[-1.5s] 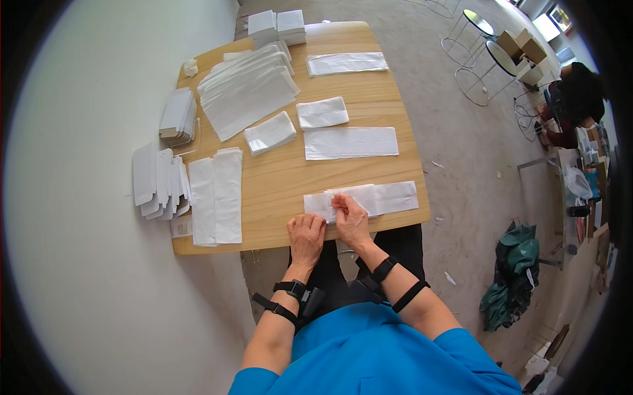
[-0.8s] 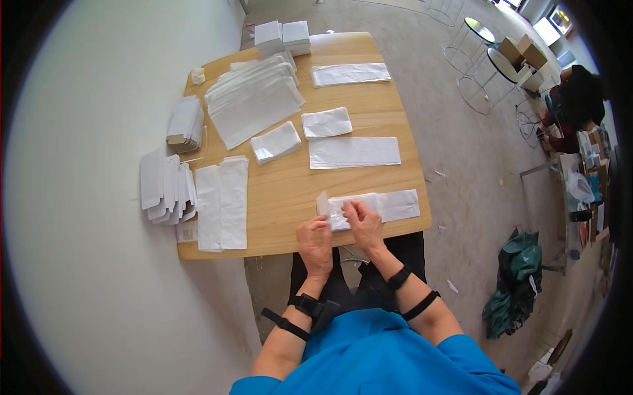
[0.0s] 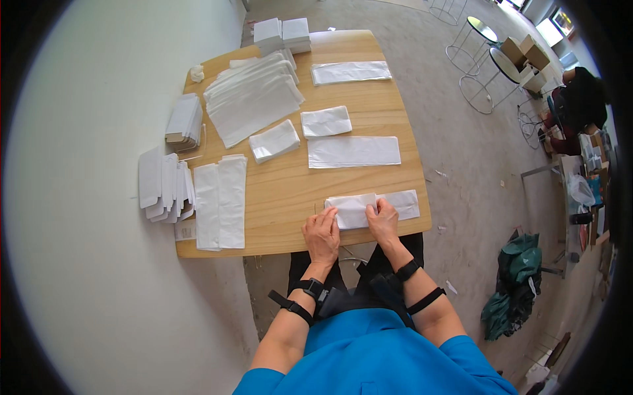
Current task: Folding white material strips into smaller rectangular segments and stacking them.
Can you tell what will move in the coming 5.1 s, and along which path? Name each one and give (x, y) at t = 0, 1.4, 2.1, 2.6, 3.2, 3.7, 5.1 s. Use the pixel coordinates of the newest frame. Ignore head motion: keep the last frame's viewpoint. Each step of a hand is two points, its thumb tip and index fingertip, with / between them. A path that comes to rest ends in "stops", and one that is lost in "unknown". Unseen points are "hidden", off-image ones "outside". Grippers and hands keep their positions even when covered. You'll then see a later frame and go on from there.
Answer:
white material strip: (370, 209) (394, 201) (394, 201) (394, 201) (394, 201) (377, 211) (403, 203)
white material strip: (353, 151) (355, 154) (340, 151) (333, 214) (347, 267) (353, 264) (353, 276)
left hand: (336, 221)/(335, 211) (302, 201)/(301, 193) (313, 154)/(319, 156) (275, 221)/(278, 213) (330, 215)/(323, 222) (329, 211)/(324, 218) (328, 291)/(328, 285)
right hand: (371, 205)/(372, 208) (332, 156)/(336, 156) (379, 143)/(358, 146) (388, 212)/(383, 203) (381, 269)/(378, 263) (385, 268)/(381, 264) (395, 259)/(392, 256)

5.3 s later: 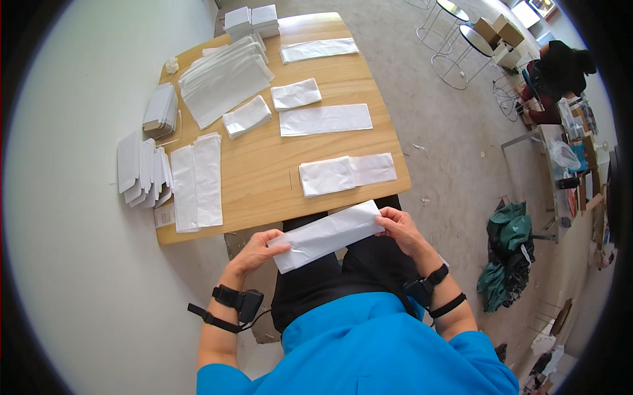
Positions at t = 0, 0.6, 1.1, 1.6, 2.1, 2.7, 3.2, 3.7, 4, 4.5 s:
white material strip: (327, 235) (301, 182) (305, 184) (304, 185) (299, 187) stops
left hand: (290, 246)/(291, 243) (254, 183)/(255, 182) (260, 186)/(258, 188) (263, 187)/(257, 187) (341, 185)/(341, 180) (345, 188)/(342, 184) (339, 182)/(337, 182) (336, 180)/(332, 181) stops
right hand: (377, 217)/(374, 218) (350, 175)/(355, 175) (350, 176)/(356, 177) (351, 177)/(355, 178) (348, 176)/(354, 179) (351, 185)/(354, 180) (352, 186)/(355, 178) (347, 182)/(359, 164) (362, 177)/(369, 163) (354, 183)/(361, 158)

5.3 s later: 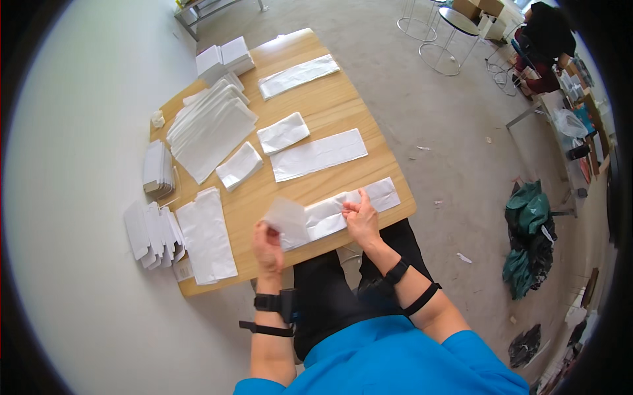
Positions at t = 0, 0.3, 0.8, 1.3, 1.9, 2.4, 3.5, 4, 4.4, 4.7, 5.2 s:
white material strip: (378, 195) (378, 195) (378, 195) (360, 201) (355, 198) (321, 209) (316, 215) (312, 221) (301, 242) stops
white material strip: (299, 223) (268, 243) (263, 244) (258, 243) (258, 243) (258, 243) (258, 243) (258, 243) (258, 243) (255, 245) (250, 253)
left hand: (268, 223)/(272, 219) (278, 247)/(254, 232) (310, 251)/(296, 227) (345, 213)/(345, 204) (348, 215)/(339, 194) (313, 216)/(296, 208) (292, 215)/(278, 206) (300, 218)/(299, 216) (211, 288)/(215, 296) (217, 277)/(215, 289) (212, 276)/(214, 280)
right hand: (355, 212)/(360, 189) (354, 209)/(359, 188) (370, 207)/(373, 190) (388, 194)/(397, 189) (385, 190)/(389, 181) (326, 226)/(328, 211) (352, 199)/(356, 200) (346, 200)/(348, 198) (351, 230)/(353, 231) (372, 249)/(372, 248) (350, 267)/(350, 264)

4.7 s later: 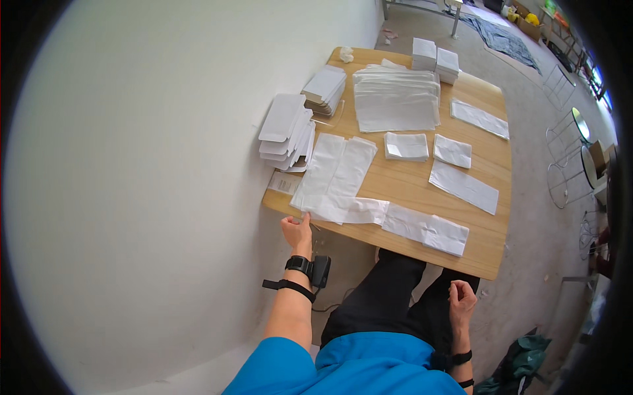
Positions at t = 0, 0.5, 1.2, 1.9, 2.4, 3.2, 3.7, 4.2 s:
white material strip: (385, 214) (386, 217) (388, 216) (409, 216) (449, 238) stops
left hand: (307, 212)/(293, 220) (311, 208)/(307, 212) (312, 217)/(301, 216) (430, 241)/(429, 236) (421, 249)/(423, 217) (414, 255)/(424, 230) stops
right hand: (454, 285)/(454, 284) (435, 285)/(436, 283) (421, 279)/(420, 275) (435, 228)/(434, 221) (488, 243)/(486, 243) (488, 243)/(488, 242) (485, 246)/(489, 246) (484, 249)/(488, 247)

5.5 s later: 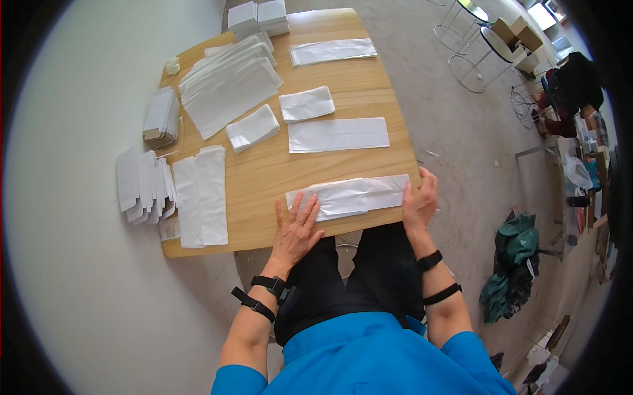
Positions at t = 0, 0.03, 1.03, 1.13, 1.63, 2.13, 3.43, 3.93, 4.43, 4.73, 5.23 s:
white material strip: (349, 196) (349, 195) (346, 193) (348, 193) (357, 192) (357, 195) (355, 196) (361, 195) stops
left hand: (322, 233)/(319, 202) (321, 233)/(318, 202) (281, 210)/(281, 211) (281, 211)/(281, 212) (335, 219)/(332, 216) (330, 217)/(310, 205) (324, 221)/(310, 216) (324, 222)/(314, 220) (322, 222)/(316, 221) (323, 221)/(317, 218) (318, 223)/(314, 220)
right hand: (405, 182)/(411, 173) (406, 181)/(412, 172) (334, 199)/(329, 190) (335, 198)/(330, 189) (339, 188)/(339, 196) (351, 191)/(356, 192) (349, 189)/(359, 189) (320, 190)/(321, 183) stops

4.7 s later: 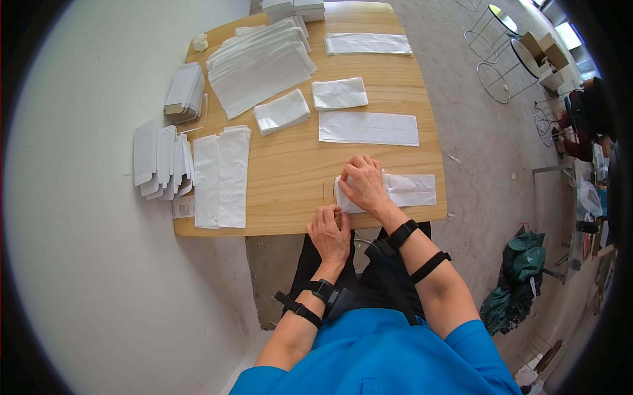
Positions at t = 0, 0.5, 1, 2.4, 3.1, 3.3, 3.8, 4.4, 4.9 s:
white material strip: (368, 128) (368, 128) (368, 128) (368, 128) (370, 131) (372, 131) (376, 129) (336, 167) (333, 204)
left hand: (344, 213)/(338, 210) (338, 215)/(335, 212) (337, 202)/(333, 183) (336, 181)/(345, 180) (297, 170)/(302, 166) (306, 148)/(310, 144) (339, 124)/(332, 129) (274, 166)/(280, 165) (275, 198)/(280, 200)
right hand: (343, 181)/(348, 179) (346, 177)/(349, 175) (374, 202)/(374, 198) (390, 183)/(386, 180) (351, 135)/(357, 132) (355, 132)/(359, 132) (359, 131)/(363, 132) (400, 164)/(389, 161) (388, 206)/(387, 207)

